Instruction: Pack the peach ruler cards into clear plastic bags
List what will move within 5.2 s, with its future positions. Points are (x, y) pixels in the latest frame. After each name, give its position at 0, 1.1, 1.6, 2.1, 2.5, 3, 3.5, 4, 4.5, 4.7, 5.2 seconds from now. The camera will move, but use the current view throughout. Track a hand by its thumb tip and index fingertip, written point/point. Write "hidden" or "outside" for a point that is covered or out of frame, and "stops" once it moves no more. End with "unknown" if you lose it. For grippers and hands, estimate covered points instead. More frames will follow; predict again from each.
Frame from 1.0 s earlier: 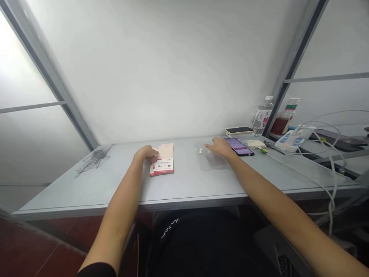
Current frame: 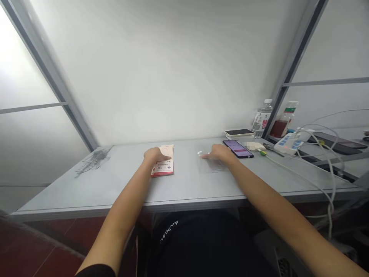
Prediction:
peach ruler card with red and white label: (164, 158) (185, 148) (187, 149) (183, 149) (182, 145) (182, 145) (175, 139) (174, 138) (176, 140) (181, 142) (185, 148)
clear plastic bag: (212, 159) (202, 150) (203, 157) (200, 152) (198, 148) (199, 148) (194, 153) (194, 153) (193, 153) (194, 151) (195, 147)
left hand: (171, 156)/(163, 154) (188, 142)/(190, 145) (187, 141)/(188, 143) (184, 139)/(183, 143) (181, 137)/(182, 141) (181, 136)/(181, 142) (171, 132)/(172, 138) (170, 132)/(171, 136) (175, 133)/(172, 133) (180, 137)/(177, 135) (186, 140)/(185, 142)
right hand: (202, 157)/(213, 155) (192, 145)/(193, 145) (194, 150)/(190, 151) (193, 143)/(194, 143) (192, 145)/(197, 140) (192, 148)/(197, 135) (192, 148)/(194, 134) (189, 147)/(194, 133) (190, 145)/(195, 133) (192, 141)/(197, 131) (190, 143)/(196, 136)

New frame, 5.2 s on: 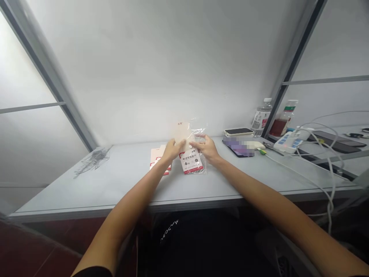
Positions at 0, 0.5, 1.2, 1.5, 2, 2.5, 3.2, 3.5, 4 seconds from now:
peach ruler card with red and white label: (186, 148) (186, 149) (184, 154) (185, 157) (183, 160) (180, 161) (184, 154) (185, 151) (192, 151)
clear plastic bag: (196, 147) (197, 149) (197, 151) (198, 154) (198, 162) (199, 163) (198, 152) (196, 150) (198, 147)
left hand: (186, 139)/(186, 142) (186, 140)/(186, 140) (182, 139)/(182, 140) (186, 142)/(186, 143) (187, 146)/(187, 146) (186, 146)/(185, 147) (185, 139)/(183, 138) (178, 131)/(178, 129) (184, 135)/(190, 142)
right hand: (191, 143)/(197, 136) (191, 145)/(195, 139) (191, 143)/(192, 137) (193, 141)/(193, 138) (196, 139)/(194, 137) (195, 140)/(194, 138) (192, 143)/(192, 140) (191, 145)/(191, 144) (194, 142)/(194, 139)

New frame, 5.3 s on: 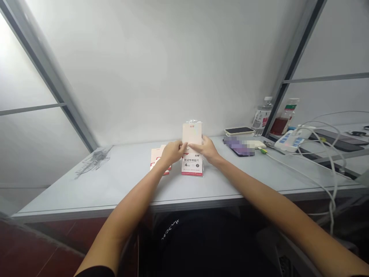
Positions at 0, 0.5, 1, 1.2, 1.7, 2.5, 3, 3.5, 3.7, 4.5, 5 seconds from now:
peach ruler card with red and white label: (192, 148) (195, 148) (195, 148) (195, 149) (193, 149) (186, 163) (188, 166) stops
clear plastic bag: (193, 148) (195, 147) (195, 147) (195, 148) (193, 148) (187, 162) (189, 166) stops
peach ruler card with red and white label: (165, 158) (165, 158) (165, 158) (165, 158) (165, 158) (165, 158) (167, 158) (167, 157) (168, 157) (175, 144) (175, 130)
clear plastic bag: hidden hidden hidden hidden hidden hidden (211, 161) (210, 161) (210, 160) (197, 140) (199, 144)
left hand: (187, 143)/(181, 152) (190, 143)/(185, 149) (192, 143)/(190, 151) (194, 144)/(191, 151) (191, 144)/(187, 150) (184, 165)/(178, 167) (176, 156)/(167, 156) (173, 165)/(163, 161) (173, 164)/(164, 159) (173, 145)/(171, 140) (173, 130)/(170, 133)
right hand: (190, 145)/(193, 138) (193, 142)/(195, 137) (193, 142)/(194, 138) (193, 142)/(194, 138) (193, 141)/(193, 138) (187, 162)/(189, 159) (195, 153)/(202, 153) (198, 159)/(208, 158) (199, 160)/(209, 157) (196, 140)/(198, 142) (200, 134)/(203, 142)

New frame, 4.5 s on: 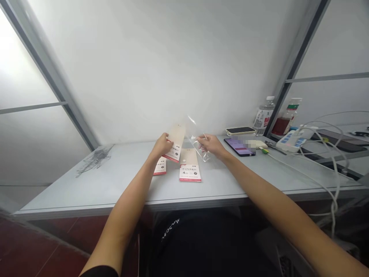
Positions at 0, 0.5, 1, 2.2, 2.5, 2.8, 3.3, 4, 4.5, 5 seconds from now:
peach ruler card with red and white label: (175, 143) (175, 129) (193, 139) (187, 135) (175, 131) (164, 127) (170, 129) (188, 140) (185, 148) (184, 149)
clear plastic bag: (197, 139) (199, 143) (195, 145) (199, 149) (191, 142) (191, 144) (193, 139) (203, 141) (198, 145) (197, 147)
left hand: (173, 144)/(171, 139) (173, 129)/(170, 132) (188, 139)/(181, 145) (182, 135)/(178, 141) (171, 131)/(169, 139) (164, 128)/(163, 136) (169, 131)/(168, 138) (188, 141)/(186, 147) (187, 139)/(188, 141) (185, 139)/(184, 142)
right hand: (196, 139)/(198, 142) (200, 133)/(203, 142) (197, 143)/(196, 136) (193, 145)/(197, 134) (190, 146)/(194, 136) (189, 146)/(192, 136) (189, 143)/(195, 134) (196, 136)/(201, 132) (192, 141)/(197, 137) (191, 142)/(195, 137)

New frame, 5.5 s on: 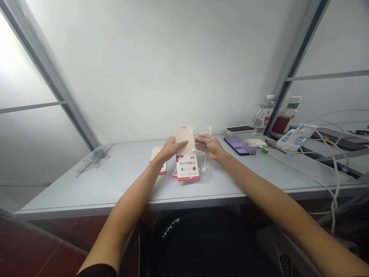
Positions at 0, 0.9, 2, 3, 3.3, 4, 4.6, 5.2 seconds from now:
peach ruler card with red and white label: (186, 152) (186, 155) (187, 163) (189, 146) (194, 142) stops
clear plastic bag: (200, 152) (201, 156) (202, 161) (196, 146) (199, 142) (194, 145) stops
left hand: (188, 141)/(189, 143) (188, 145)/(190, 147) (188, 144)/(187, 145) (191, 143)/(188, 145) (186, 138)/(181, 148) (190, 141)/(179, 148) (188, 142)/(186, 151) (192, 139)/(190, 148)
right hand: (195, 138)/(195, 137) (197, 137)/(197, 135) (193, 140)/(193, 139) (191, 141)/(191, 141) (195, 138)/(196, 139) (194, 140)/(192, 140) (188, 147)/(188, 144) (191, 143)/(189, 144)

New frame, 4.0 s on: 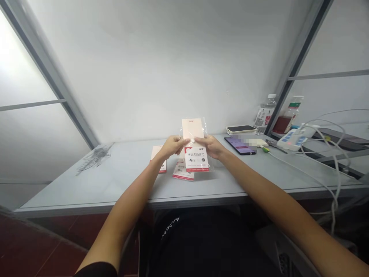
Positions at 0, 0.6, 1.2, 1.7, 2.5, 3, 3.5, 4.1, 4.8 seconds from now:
left hand: (190, 140)/(180, 147) (189, 141)/(186, 150) (193, 138)/(191, 147) (192, 138)/(186, 149) (192, 141)/(190, 150) (191, 140)/(188, 151) (191, 141)/(188, 152) (192, 143)/(188, 152) (191, 140)/(189, 147)
right hand: (194, 139)/(192, 139) (188, 146)/(189, 143) (192, 142)/(189, 144) (193, 139)/(191, 144) stops

